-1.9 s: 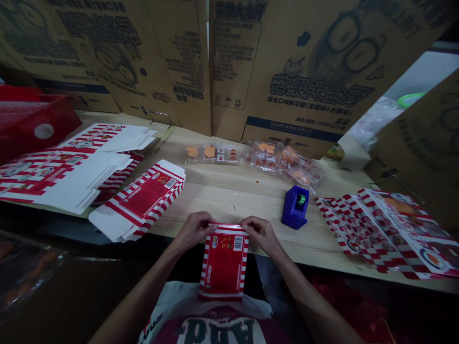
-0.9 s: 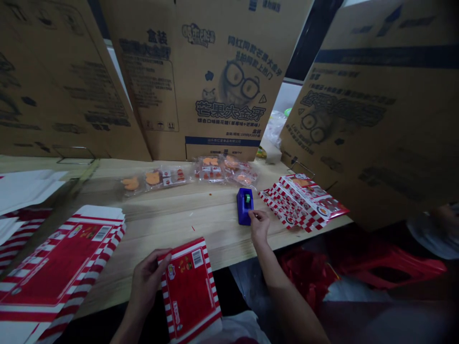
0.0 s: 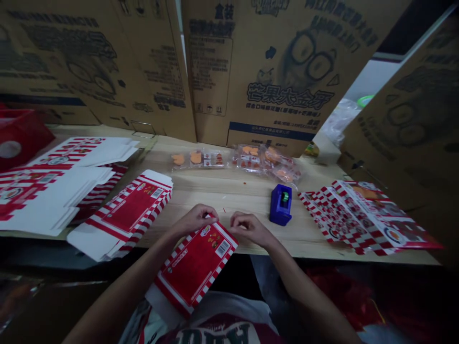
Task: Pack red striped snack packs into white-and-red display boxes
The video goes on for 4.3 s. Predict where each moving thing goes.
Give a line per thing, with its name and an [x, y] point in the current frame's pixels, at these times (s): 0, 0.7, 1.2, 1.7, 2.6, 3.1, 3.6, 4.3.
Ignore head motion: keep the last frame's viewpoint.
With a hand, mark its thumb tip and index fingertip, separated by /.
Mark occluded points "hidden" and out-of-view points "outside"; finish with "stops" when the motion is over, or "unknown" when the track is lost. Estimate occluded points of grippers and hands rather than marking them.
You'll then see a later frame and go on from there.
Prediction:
red-and-white striped display box: [195, 266] [198, 256] [201, 238] [203, 228] [194, 222] [195, 223] [197, 223] [218, 259]
clear snack pack with orange candy: [207, 160] [207, 160] [203, 157] [205, 171] [240, 211] [237, 211] [225, 207] hidden
left hand: [219, 220]/[217, 223] [200, 209]/[202, 211] unknown
right hand: [232, 230]/[238, 235] [215, 210]/[211, 216] [198, 151]/[199, 151] [197, 154]/[196, 154] [229, 205]/[218, 204] [227, 205]/[219, 205] [226, 212]/[226, 206] [235, 231]/[236, 218]

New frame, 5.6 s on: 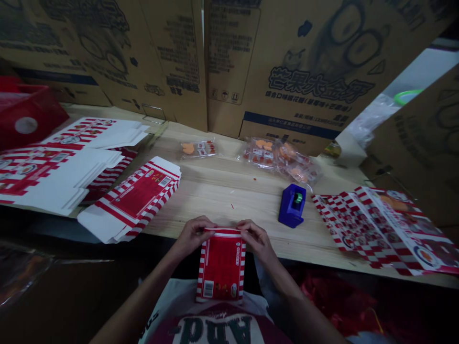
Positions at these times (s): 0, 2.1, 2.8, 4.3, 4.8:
red-and-white striped display box: [222, 265] [221, 261] [216, 259] [307, 201] [414, 220]
left hand: [216, 231]/[218, 231] [219, 227]/[217, 226] [231, 222]/[228, 223] unknown

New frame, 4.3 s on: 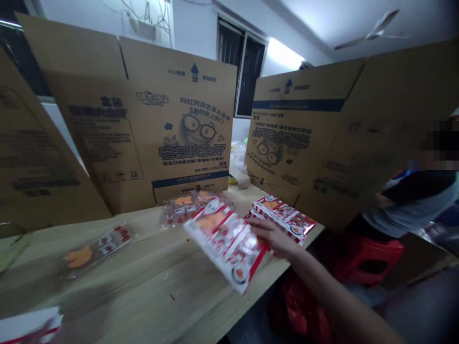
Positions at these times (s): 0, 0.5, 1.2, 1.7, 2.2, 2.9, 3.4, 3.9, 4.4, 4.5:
red-and-white striped display box: [228, 241] [280, 215] stops
red-and-white striped display box: [29, 327] [29, 327] hidden hidden hidden outside outside outside outside outside

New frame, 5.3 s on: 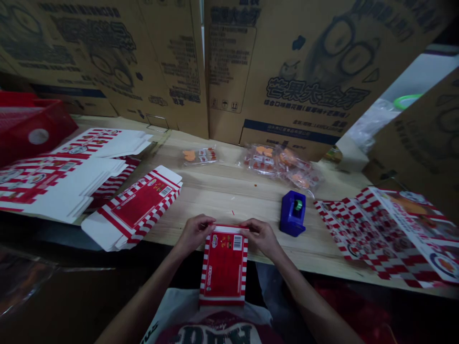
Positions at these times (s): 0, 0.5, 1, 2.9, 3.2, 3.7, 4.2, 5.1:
red-and-white striped display box: [224, 265] [226, 265] [226, 266] [224, 267] [227, 262] [209, 258] [213, 261] [210, 253]
left hand: [216, 226]/[217, 224] [217, 224]/[217, 230] [220, 233]/[220, 234] [214, 229]/[216, 222] [219, 220]/[218, 218] [224, 220]/[222, 220] [232, 221]/[230, 222] [215, 213]/[216, 212]
right hand: [240, 231]/[240, 228] [243, 228]/[247, 229] [242, 232]/[247, 235] [303, 228]/[298, 228] [296, 236]/[294, 238] [296, 234]/[297, 239] [239, 230]/[248, 233] [226, 213]/[231, 216]

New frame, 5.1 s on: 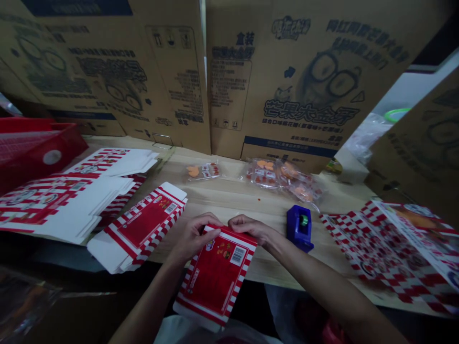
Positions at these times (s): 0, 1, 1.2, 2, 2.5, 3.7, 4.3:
red-and-white striped display box: [217, 274] [201, 234] [216, 240] [202, 236] [205, 239] [230, 285] [223, 292]
clear snack pack with orange candy: [203, 171] [202, 172] [204, 173] [261, 233] [256, 229] hidden hidden
left hand: [222, 231]/[222, 230] [213, 244]/[226, 233] [219, 253]/[232, 239] [214, 249]/[209, 217] [217, 259]/[214, 221] [220, 265]/[217, 237] [212, 250]/[208, 257]
right hand: [232, 230]/[237, 234] [192, 168]/[194, 165] [201, 165]/[200, 165] [248, 219]/[237, 212] [240, 218]/[233, 216] [252, 259]/[256, 246] [242, 254]/[244, 257]

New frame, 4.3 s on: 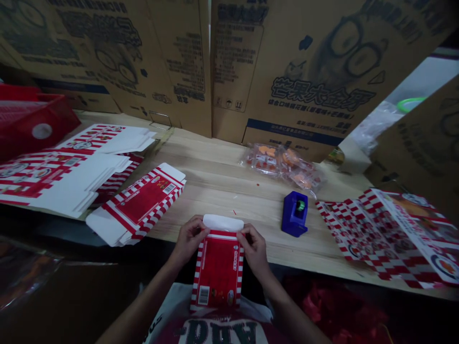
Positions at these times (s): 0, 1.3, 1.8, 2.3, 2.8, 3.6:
left hand: [209, 230]/[205, 236] [213, 232]/[207, 236] [211, 235]/[211, 238] [211, 231]/[213, 230] [208, 235]/[206, 233] [222, 234]/[219, 239]
right hand: [239, 234]/[240, 237] [234, 233]/[238, 238] [238, 237]/[236, 239] [304, 227]/[305, 225] [305, 227]/[300, 227] [252, 231]/[256, 235]

